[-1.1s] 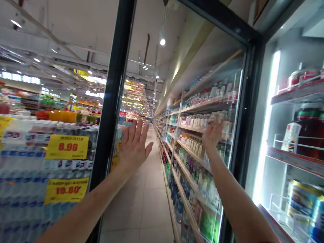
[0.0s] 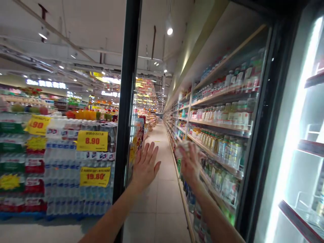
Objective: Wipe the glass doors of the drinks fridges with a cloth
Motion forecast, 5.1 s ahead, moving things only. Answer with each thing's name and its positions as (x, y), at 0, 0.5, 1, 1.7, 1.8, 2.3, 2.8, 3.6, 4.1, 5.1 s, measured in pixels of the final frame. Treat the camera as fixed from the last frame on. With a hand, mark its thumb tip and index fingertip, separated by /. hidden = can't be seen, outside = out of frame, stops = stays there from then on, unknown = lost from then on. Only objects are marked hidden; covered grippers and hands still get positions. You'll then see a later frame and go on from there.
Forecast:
white cleaning cloth: (184, 149) (227, 154) (212, 138) (173, 130) (174, 124) (175, 144) (224, 132) (200, 123) (189, 81) (164, 162)
left hand: (157, 161)/(158, 147) (157, 163)/(158, 149) (156, 160)/(157, 148) (140, 160)/(144, 147) (143, 164)/(146, 150) (150, 167)/(148, 154) (151, 166)/(149, 153) (149, 161)/(148, 151) (148, 162)/(148, 150) (153, 157)/(151, 143)
right hand: (189, 156)/(186, 145) (209, 160)/(216, 151) (200, 153)/(204, 142) (170, 146)/(166, 135) (170, 145)/(166, 133) (183, 149)/(180, 137) (220, 142)/(222, 131) (198, 130)/(198, 118) (178, 102)/(176, 89) (176, 155)/(167, 148)

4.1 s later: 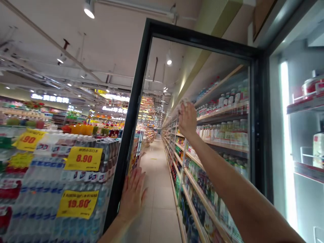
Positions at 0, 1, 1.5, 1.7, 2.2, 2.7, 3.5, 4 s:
white cleaning cloth: (186, 106) (162, 187) (220, 155) (228, 161) (184, 185) (205, 181) (200, 191) (237, 196)
left hand: (144, 187)/(145, 174) (150, 181)/(149, 166) (153, 179)/(151, 164) (153, 178)/(152, 164) (153, 178)/(151, 164) (150, 187)/(151, 172) (145, 197)/(150, 184) (146, 197)/(150, 184)
right hand: (177, 123)/(175, 112) (175, 179)/(165, 171) (216, 167)/(217, 156) (223, 171)/(226, 160) (198, 186)/(192, 174) (201, 194)/(203, 181) (202, 205)/(199, 191) (222, 204)/(226, 192)

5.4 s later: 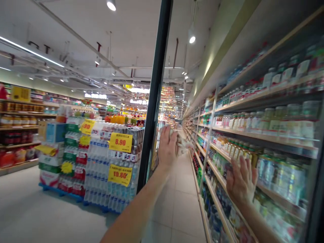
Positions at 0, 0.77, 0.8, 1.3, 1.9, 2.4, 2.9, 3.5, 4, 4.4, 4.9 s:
white cleaning cloth: (176, 139) (189, 108) (180, 98) (206, 94) (238, 115) (200, 90) (186, 115) (185, 193) (182, 134) (190, 138) (203, 149)
black-framed glass fridge door: (223, 145) (224, 149) (224, 149) (221, 146) (219, 146) (221, 145) (215, 148) (218, 152) (218, 149) stops
left hand: (181, 147)/(182, 136) (196, 118)/(199, 105) (193, 112)/(193, 99) (209, 105)/(216, 92) (234, 119)/(239, 105) (209, 105)/(215, 94) (190, 136)/(197, 127) (179, 191)/(187, 187) (186, 165)/(194, 158) (189, 155)/(197, 149) (196, 152)/(206, 148)
right hand: (228, 171)/(234, 159) (231, 147)/(239, 133) (231, 148)/(240, 134) (233, 148)/(240, 134) (239, 151)/(251, 139) (245, 148)/(257, 136) (236, 151)/(242, 139) (227, 156)/(229, 144) (230, 157)/(230, 145) (230, 157)/(230, 145) (227, 157)/(228, 144)

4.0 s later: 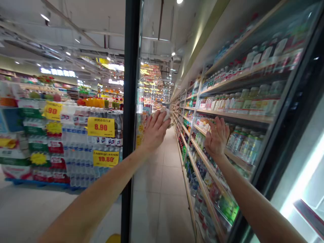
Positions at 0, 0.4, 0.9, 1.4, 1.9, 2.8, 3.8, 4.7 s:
white cleaning cloth: (164, 114) (172, 118) (184, 127) (174, 89) (183, 143) (158, 94) (191, 138) (178, 91)
left hand: (168, 143)/(176, 136) (171, 134)/(179, 127) (178, 130)/(188, 126) (181, 115)/(189, 106) (173, 138)/(183, 135) (164, 116)/(169, 107) (181, 131)/(191, 127) (181, 117)/(188, 108)

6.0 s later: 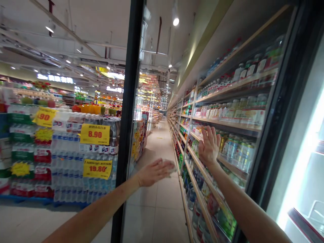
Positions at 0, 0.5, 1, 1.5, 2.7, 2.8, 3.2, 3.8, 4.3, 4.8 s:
white cleaning cloth: (170, 167) (162, 111) (178, 123) (185, 129) (250, 110) (251, 108) (257, 99) (198, 109) (181, 113) (234, 129)
black-framed glass fridge door: (196, 136) (195, 135) (192, 134) (192, 134) (191, 127) (191, 127) (188, 127) stops
left hand: (164, 166)/(172, 163) (166, 133)/(173, 126) (174, 134)/(183, 130) (181, 136)/(189, 126) (171, 130)/(168, 113) stops
right hand: (201, 140)/(202, 128) (202, 140)/(204, 128) (203, 141)/(205, 129) (202, 141)/(204, 129) (243, 116)/(245, 106) (250, 116)/(252, 105) (247, 105)/(241, 99) (202, 118)/(199, 104) (195, 119)/(188, 109) (218, 141)/(218, 130)

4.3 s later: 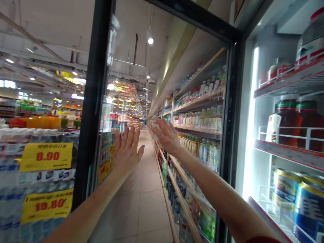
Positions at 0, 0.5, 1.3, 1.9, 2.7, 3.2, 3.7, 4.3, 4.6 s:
white cleaning cloth: (155, 125) (200, 137) (167, 170) (204, 180) (178, 186) (214, 167) (211, 158) (171, 164) (188, 151)
black-framed glass fridge door: (162, 142) (162, 140) (160, 143) (157, 143) (157, 146) (158, 144) (157, 144) (159, 144) (161, 143)
left hand: (144, 145)/(140, 129) (147, 155)/(149, 141) (148, 173)/(148, 160) (139, 186)/(141, 173) (134, 192)/(137, 180) stops
right hand: (168, 131)/(161, 121) (190, 149)/(188, 139) (175, 176)/(170, 167) (194, 187)/(197, 177) (181, 196)/(178, 185) (203, 174)/(207, 164) (198, 166)/(203, 155) (177, 168)/(173, 158) (187, 160)/(188, 150)

